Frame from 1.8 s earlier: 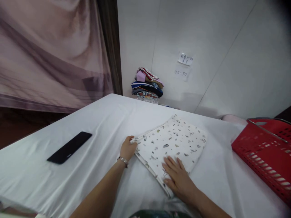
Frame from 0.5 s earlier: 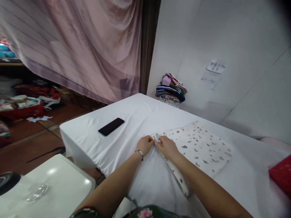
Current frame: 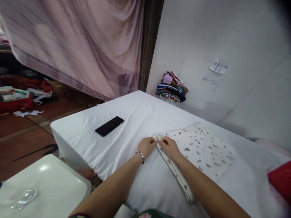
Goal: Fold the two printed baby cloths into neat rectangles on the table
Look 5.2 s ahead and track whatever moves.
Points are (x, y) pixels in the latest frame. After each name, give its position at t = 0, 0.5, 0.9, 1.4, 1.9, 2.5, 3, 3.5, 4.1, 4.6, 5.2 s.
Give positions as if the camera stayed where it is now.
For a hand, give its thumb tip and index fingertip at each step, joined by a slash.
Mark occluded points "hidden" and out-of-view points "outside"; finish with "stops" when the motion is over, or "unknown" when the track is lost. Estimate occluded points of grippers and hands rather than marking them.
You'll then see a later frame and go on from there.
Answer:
left hand: (156, 142)/(155, 145) (151, 138)/(151, 134) (153, 138)/(154, 139) (152, 139)/(155, 138) (158, 140)/(153, 139) (159, 140)/(155, 136) (160, 137)/(157, 135) (158, 136)/(155, 132) stops
right hand: (161, 141)/(161, 144) (158, 142)/(159, 144) (158, 140)/(158, 143) (158, 141)/(158, 141) (161, 138)/(160, 138) (161, 138)/(160, 138) (163, 137)/(161, 135) (159, 137)/(158, 137) (180, 131)/(176, 129) (181, 128)/(178, 129) (176, 128)/(175, 130)

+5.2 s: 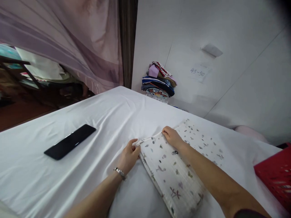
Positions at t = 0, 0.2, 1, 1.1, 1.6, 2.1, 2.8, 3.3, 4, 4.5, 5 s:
right hand: (164, 132)/(162, 134) (161, 133)/(160, 136) (178, 127)/(175, 128) (177, 127)/(175, 128) (189, 125)/(192, 124) (189, 123)/(191, 119) (202, 136)/(202, 132) (228, 156)/(226, 156) (222, 144)/(224, 144) (206, 162)/(203, 158) (179, 212)/(175, 193)

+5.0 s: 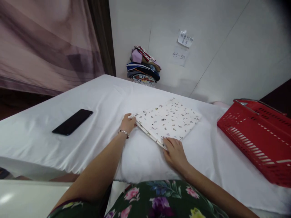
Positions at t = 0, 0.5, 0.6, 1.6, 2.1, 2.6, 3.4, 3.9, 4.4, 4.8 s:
left hand: (135, 118)/(132, 114) (136, 119)/(132, 114) (136, 119)/(132, 115) (134, 122)/(131, 122) (146, 131)/(145, 134) (145, 132)/(145, 134) (145, 132)/(145, 134) (145, 131)/(145, 133) (147, 130)/(147, 134) (149, 131)/(148, 134)
right hand: (166, 149)/(163, 140) (167, 152)/(163, 148) (166, 151)/(163, 148) (154, 135)/(154, 136) (154, 133)/(153, 134) (157, 134)/(153, 136) (155, 133)/(152, 135) stops

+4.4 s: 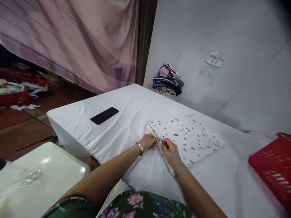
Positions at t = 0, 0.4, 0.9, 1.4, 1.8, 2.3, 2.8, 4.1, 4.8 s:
left hand: (158, 139)/(157, 142) (160, 140)/(158, 142) (157, 141)/(157, 144) (157, 140)/(155, 142) (149, 127)/(148, 127) (152, 128)/(150, 133) (149, 127)/(149, 130) (151, 123)/(149, 119) (158, 123)/(156, 121)
right hand: (163, 145)/(161, 143) (164, 144)/(162, 143) (160, 147)/(158, 146) (162, 148)/(159, 143) (163, 147)/(160, 142) (164, 146)/(160, 141) (164, 149)/(159, 140) (163, 152)/(156, 144) (169, 161)/(165, 156)

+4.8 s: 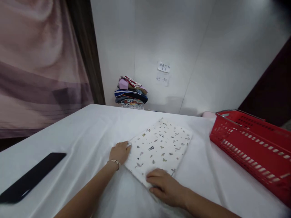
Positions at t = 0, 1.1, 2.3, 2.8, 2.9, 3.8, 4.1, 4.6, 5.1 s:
white printed baby cloth: (158, 149) (149, 142) (156, 148) (155, 147) (155, 148) (156, 154) (154, 154) (152, 152) (151, 153)
left hand: (130, 145)/(128, 143) (126, 128)/(120, 127) (121, 179)/(134, 167) (110, 183)/(115, 175) (112, 179)/(118, 175) (116, 177)/(110, 188) (115, 178)/(111, 176) (127, 171)/(123, 157) (126, 175)/(125, 160)
right hand: (152, 192)/(146, 187) (187, 139)/(188, 139) (187, 146)/(190, 148) (188, 144)/(191, 146) (188, 144)/(191, 146) (192, 152)/(195, 154) (192, 152)/(194, 153) (180, 136)/(182, 135) (174, 130)/(177, 132)

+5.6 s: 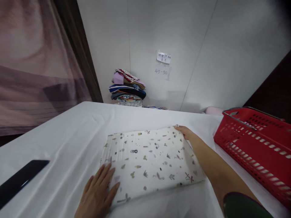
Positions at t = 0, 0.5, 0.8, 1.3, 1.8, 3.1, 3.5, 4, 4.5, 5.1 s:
white printed baby cloth: (146, 158) (151, 159) (151, 158) (147, 159) (147, 158) (153, 154) stops
left hand: (115, 185)/(115, 168) (112, 160)/(110, 153) (118, 136)/(114, 132) (116, 134)/(115, 134) (117, 135)/(112, 134) (124, 128)/(121, 128) (122, 130)/(116, 127) (121, 153)/(120, 144) (105, 184)/(102, 173) (106, 173)/(102, 169)

